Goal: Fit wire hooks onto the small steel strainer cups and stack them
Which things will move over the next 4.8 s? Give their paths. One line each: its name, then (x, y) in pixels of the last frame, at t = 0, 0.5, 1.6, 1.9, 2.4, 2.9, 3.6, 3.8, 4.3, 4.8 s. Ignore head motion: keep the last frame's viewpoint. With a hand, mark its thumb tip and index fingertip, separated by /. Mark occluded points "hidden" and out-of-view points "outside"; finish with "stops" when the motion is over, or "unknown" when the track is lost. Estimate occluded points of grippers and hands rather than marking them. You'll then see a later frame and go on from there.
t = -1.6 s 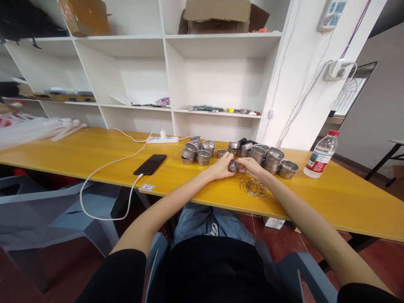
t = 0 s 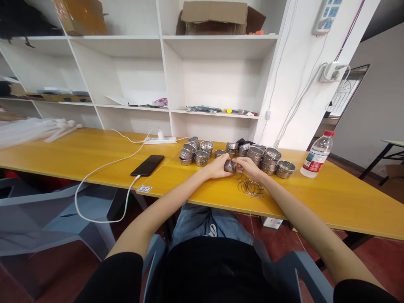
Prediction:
right hand: (232, 159)/(236, 165) (234, 158)/(234, 159) (234, 165)/(234, 165) (235, 162)/(235, 163) (232, 166)/(232, 167) (230, 168)/(230, 169) stops

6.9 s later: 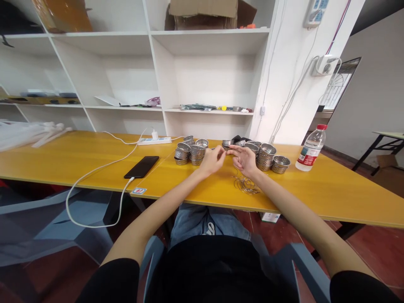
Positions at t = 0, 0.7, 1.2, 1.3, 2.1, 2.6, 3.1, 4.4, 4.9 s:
small steel strainer cup: (216, 152) (216, 152) (216, 152) (216, 152) (216, 152) (216, 152) (216, 152) (224, 157) (221, 159)
left hand: (225, 153)/(224, 155) (236, 166)/(234, 173) (235, 165)/(228, 173) (236, 168)/(232, 175) (226, 169)/(229, 168) (224, 166)/(228, 165) (223, 167)/(227, 162) (225, 166)/(225, 165) (226, 164)/(220, 163)
right hand: (240, 147)/(230, 147) (232, 151)/(223, 157) (231, 150)/(224, 157) (229, 151)/(223, 158) (227, 155)/(229, 163) (247, 143)/(247, 135) (231, 154)/(227, 147) (230, 163)/(226, 160) (233, 167)/(235, 168)

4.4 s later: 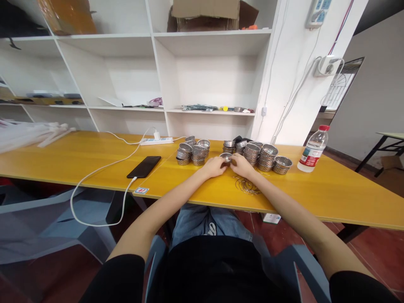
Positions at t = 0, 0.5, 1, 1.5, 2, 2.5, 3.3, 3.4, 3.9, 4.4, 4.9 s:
thin curved wire hook: hidden hidden (238, 177) (233, 173) (231, 171) (228, 163) (232, 154) (232, 154) (229, 155) (229, 159) (229, 159)
left hand: (226, 167)/(226, 166) (228, 164)/(222, 164) (224, 164)/(222, 160) (225, 165)/(223, 160) (225, 165)/(223, 160) (224, 166)/(223, 160) (228, 170)/(229, 154) (229, 170)/(229, 153) (230, 173)/(231, 153) (232, 173)/(231, 154) (232, 172)/(231, 157)
right hand: (231, 164)/(227, 161) (234, 168)/(237, 168) (239, 175)/(238, 175) (236, 173)/(234, 175) (235, 171)/(231, 173) (230, 165)/(229, 168) (232, 148)/(238, 156) (233, 147)/(238, 155) (231, 152)/(236, 157) (229, 154)/(236, 159) (228, 156)/(235, 160)

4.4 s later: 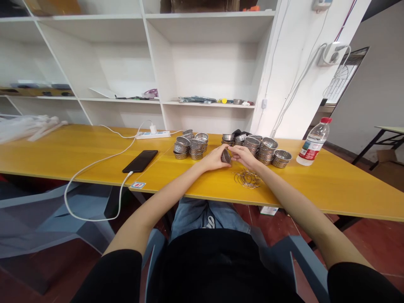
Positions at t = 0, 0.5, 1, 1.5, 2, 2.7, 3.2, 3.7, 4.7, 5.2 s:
left hand: (231, 167)/(231, 148) (231, 166)/(230, 151) (231, 166)/(225, 155) stops
right hand: (228, 147)/(236, 152) (227, 149)/(234, 154) (227, 149)/(233, 154) (227, 150)/(232, 154) (227, 150)/(232, 154) (227, 151)/(232, 155) (226, 153)/(233, 157) (226, 153)/(231, 156) stops

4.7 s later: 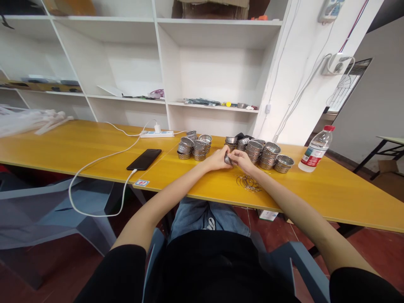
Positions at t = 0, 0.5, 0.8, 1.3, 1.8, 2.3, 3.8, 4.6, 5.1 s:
right hand: (228, 154)/(233, 159) (227, 155)/(231, 159) (227, 155)/(232, 160) (228, 155)/(233, 160) (231, 155)/(231, 159) (229, 160)/(228, 162) (231, 162)/(230, 163) (233, 157)/(232, 160) (232, 157)/(232, 160)

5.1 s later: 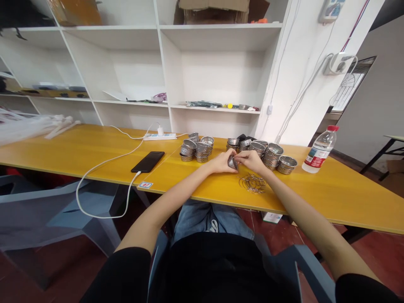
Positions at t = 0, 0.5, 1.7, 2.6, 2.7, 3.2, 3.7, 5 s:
small steel strainer cup: (232, 162) (232, 161) (228, 160) (229, 160) (229, 160) (229, 160) (228, 147) (199, 143)
thin curved wire hook: (235, 159) (235, 158) (232, 161) (232, 160) (232, 158) (232, 156) (234, 146) hidden
left hand: (237, 172)/(236, 157) (237, 173)/(238, 153) (236, 171)/(234, 153) (236, 171)/(234, 154) (235, 171)/(233, 154) (235, 170)/(234, 153) (234, 153)/(230, 141) (210, 140)/(203, 136)
right hand: (234, 159)/(234, 162) (234, 158)/(234, 162) (233, 162)/(232, 163) (233, 161)/(232, 162) (233, 160)/(232, 161) (241, 159)/(232, 156) (241, 157)/(233, 147) (242, 154)/(237, 153)

